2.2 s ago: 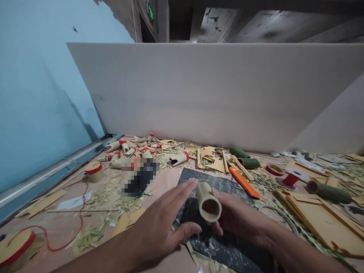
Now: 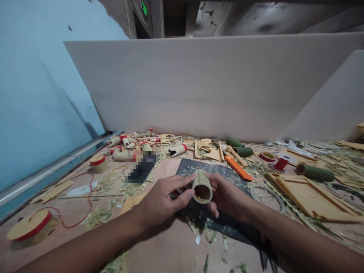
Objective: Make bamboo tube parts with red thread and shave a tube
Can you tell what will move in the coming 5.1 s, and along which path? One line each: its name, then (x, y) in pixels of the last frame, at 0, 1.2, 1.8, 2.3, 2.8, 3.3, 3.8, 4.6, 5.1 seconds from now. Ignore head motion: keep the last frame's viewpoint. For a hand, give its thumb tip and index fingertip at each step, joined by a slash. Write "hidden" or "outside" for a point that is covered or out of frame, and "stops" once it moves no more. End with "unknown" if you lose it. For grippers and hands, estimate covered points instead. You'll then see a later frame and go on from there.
short pale bamboo tube: (202, 188) (204, 171) (200, 185) (208, 169) (210, 166) (205, 177) (201, 187) (211, 168) (219, 156)
left hand: (194, 192)/(198, 175) (189, 205)/(191, 167) (191, 206)/(193, 169) (191, 206)/(192, 169) (192, 205)/(193, 169) stops
right hand: (202, 174)/(199, 193) (201, 179)/(201, 170) (201, 187)/(203, 179) (203, 181)/(205, 175) (203, 180)/(206, 174) (202, 186)/(204, 178) (200, 192)/(203, 183) (206, 176)/(208, 173) (212, 158)/(218, 156)

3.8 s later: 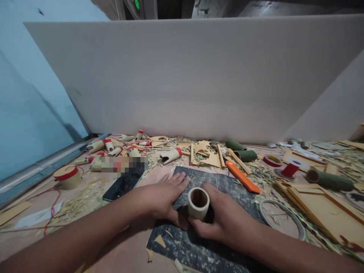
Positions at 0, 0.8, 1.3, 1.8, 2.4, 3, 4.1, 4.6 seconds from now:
short pale bamboo tube: (198, 205) (210, 179) (220, 164) (209, 190) (200, 180) (201, 177) (204, 164) (204, 164)
left hand: (187, 234)/(189, 180) (187, 234)/(188, 179) (189, 235)/(190, 178) (206, 191)/(207, 164) (198, 181)/(205, 162) (197, 185)/(209, 157) (198, 174)/(205, 180) (191, 144)/(193, 153)
right hand: (197, 212)/(200, 200) (204, 190)/(207, 185) (211, 166)/(218, 164) (206, 169)/(203, 193) (207, 185)/(192, 168) (207, 189)/(194, 164) (207, 168)/(201, 163) (208, 169)/(203, 159)

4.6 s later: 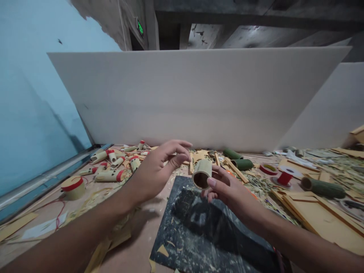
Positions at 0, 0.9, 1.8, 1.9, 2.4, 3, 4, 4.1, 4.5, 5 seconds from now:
short pale bamboo tube: (202, 174) (201, 181) (198, 183) (198, 184) (185, 202) (187, 222) (174, 203) (172, 203) (175, 204) (182, 211)
orange utility knife: (232, 175) (232, 175) (232, 175) (232, 175) (232, 175) (232, 178) (239, 162) (237, 163) (238, 165) (232, 181)
left hand: (189, 156)/(192, 165) (203, 179)/(208, 179) (198, 195)/(206, 181) (199, 197)/(205, 183) (192, 216)/(191, 197) (192, 233)/(199, 210) (174, 190)/(179, 190) (170, 187)/(181, 197) (170, 188)/(183, 203) (187, 210)/(180, 192)
right hand: (206, 179)/(201, 169) (199, 199)/(201, 165) (201, 191)/(198, 176) (199, 193)/(198, 179) (208, 208)/(196, 208) (230, 182)/(234, 179) (236, 173)/(233, 166) (232, 172)/(233, 175) (230, 176)/(240, 180) (220, 182)/(236, 199)

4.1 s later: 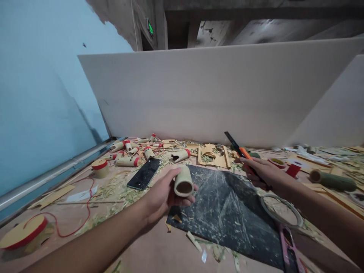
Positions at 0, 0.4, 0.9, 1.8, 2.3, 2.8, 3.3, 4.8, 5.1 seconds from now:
short pale bamboo tube: (183, 182) (186, 183) (192, 187) (198, 192) (200, 192) (199, 187) (195, 184) (194, 187) (208, 203)
orange utility knife: (243, 152) (244, 154) (238, 165) (232, 173) (232, 173) (234, 172) (233, 172) (230, 175) (228, 181)
left hand: (181, 169)/(191, 177) (181, 170)/(193, 182) (197, 185)/(190, 173) (198, 195)/(207, 180) (198, 197)/(206, 184) (194, 177)/(199, 175) (188, 175)/(203, 186) (188, 179)/(202, 190) (200, 186)/(220, 208)
right hand: (238, 160)/(239, 164) (236, 165)/(245, 169) (226, 166)/(241, 182) (217, 184)/(233, 196) (218, 183)/(232, 194) (219, 175)/(233, 191) (219, 176)/(233, 193) (216, 189)/(231, 195) (220, 203)/(230, 202)

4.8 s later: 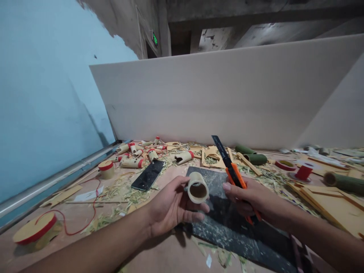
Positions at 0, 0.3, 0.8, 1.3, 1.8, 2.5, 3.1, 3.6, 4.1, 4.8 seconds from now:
short pale bamboo tube: (197, 188) (212, 204) (214, 200) (214, 199) (214, 198) (209, 197) (199, 196) (192, 192) (193, 195) (193, 191)
orange utility knife: (235, 175) (232, 180) (237, 178) (239, 178) (238, 179) (234, 182) (225, 176) (224, 178) (220, 182) (220, 195)
left hand: (191, 179)/(206, 191) (203, 187)/(225, 209) (206, 186)/(225, 204) (206, 184)/(207, 179) (226, 221)/(212, 180) (221, 205)/(218, 189) (194, 175)/(205, 187) (190, 172)/(203, 191) (196, 178)/(201, 190) (209, 200)/(204, 185)
right hand: (221, 189)/(236, 197) (224, 203)/(235, 203) (222, 195)/(234, 197) (225, 197)/(237, 198) (223, 193)/(236, 202) (221, 184)/(228, 205) (224, 177)/(218, 184) (225, 177)/(229, 198) (220, 183)/(219, 198) (220, 205)/(206, 182)

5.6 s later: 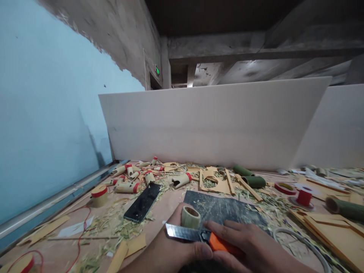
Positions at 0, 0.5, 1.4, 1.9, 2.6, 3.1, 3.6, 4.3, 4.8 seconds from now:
short pale bamboo tube: (190, 220) (190, 222) (189, 234) (190, 236) (192, 234) (192, 238) (192, 243) (193, 240) (193, 237)
orange utility knife: (215, 241) (214, 240) (221, 221) (218, 230) (215, 235) (221, 225) (219, 231) (222, 212) (223, 224)
left hand: (214, 254)/(199, 224) (214, 243)/(200, 227) (210, 228)/(199, 221) (221, 245)/(211, 231) (216, 237)/(203, 236) (218, 237)/(206, 220) (220, 246)/(206, 231) (213, 226)/(202, 231) (217, 234)/(202, 226)
right hand: (212, 255)/(199, 226) (214, 252)/(201, 225) (219, 229)/(216, 224) (216, 242)/(216, 240) (215, 241)/(209, 226) (218, 233)/(225, 238) (217, 245)/(208, 228) (218, 223)/(217, 218) (219, 233)/(226, 238)

